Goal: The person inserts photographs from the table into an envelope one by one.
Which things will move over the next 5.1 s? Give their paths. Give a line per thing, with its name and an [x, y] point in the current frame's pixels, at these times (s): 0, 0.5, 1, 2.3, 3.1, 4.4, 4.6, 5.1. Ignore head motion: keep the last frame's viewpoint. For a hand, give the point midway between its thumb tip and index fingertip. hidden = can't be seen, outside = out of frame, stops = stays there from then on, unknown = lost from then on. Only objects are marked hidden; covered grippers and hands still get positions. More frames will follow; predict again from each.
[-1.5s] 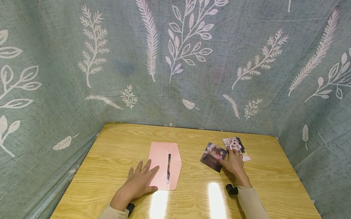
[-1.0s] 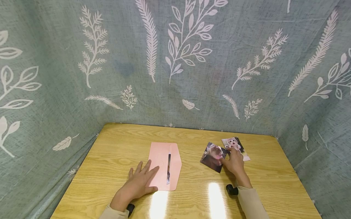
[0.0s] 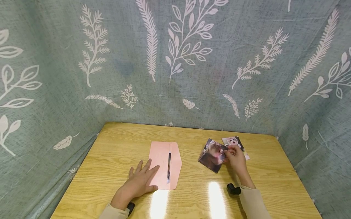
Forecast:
dark photograph: [212, 156] [212, 154] [206, 154] [191, 156] [184, 158] [178, 164] [177, 164] [175, 165]
right hand: [223, 150] [222, 148] [216, 147] [199, 148] [191, 149] [182, 152] [180, 153] [176, 153]

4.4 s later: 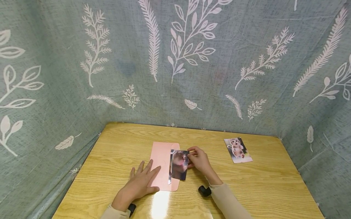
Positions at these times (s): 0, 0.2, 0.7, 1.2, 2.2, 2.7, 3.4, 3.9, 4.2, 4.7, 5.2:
dark photograph: [180, 165] [178, 165] [177, 166] [175, 167] [175, 168] stops
right hand: [183, 153] [182, 154] [178, 154] [175, 155] [178, 157] [178, 159] [176, 159] [175, 159] [175, 159] [173, 160] [171, 160]

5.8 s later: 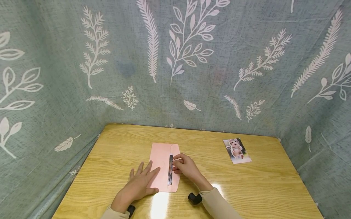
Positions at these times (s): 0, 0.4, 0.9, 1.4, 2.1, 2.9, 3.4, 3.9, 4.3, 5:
right hand: [169, 161] [169, 162] [169, 162] [168, 162] [174, 160] [196, 150] [211, 145] [218, 143] [224, 140] [233, 137]

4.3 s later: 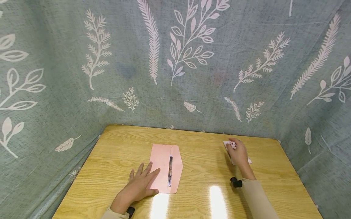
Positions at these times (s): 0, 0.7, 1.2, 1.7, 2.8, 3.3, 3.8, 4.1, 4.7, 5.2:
light kitten photograph: [234, 146] [234, 146] [236, 152] [236, 152] [233, 153] [228, 156] [223, 158] [219, 160] [212, 161] [206, 160]
right hand: [224, 141] [233, 138] [234, 142] [234, 143] [236, 142] [232, 145] unknown

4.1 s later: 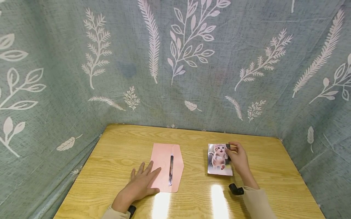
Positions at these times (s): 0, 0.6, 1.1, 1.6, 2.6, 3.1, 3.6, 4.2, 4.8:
light kitten photograph: [219, 159] [212, 161] [206, 160] [200, 160] [190, 160] [186, 161] [183, 164] [180, 167] [178, 169]
right hand: [224, 147] [216, 147] [210, 147] [205, 147] [194, 146] [191, 148] [187, 151] [181, 153] [177, 155]

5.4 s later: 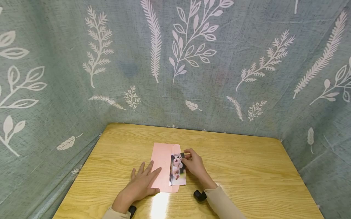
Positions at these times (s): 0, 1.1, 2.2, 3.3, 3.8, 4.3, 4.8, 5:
right hand: [179, 156] [182, 165] [176, 166] [171, 168] stops

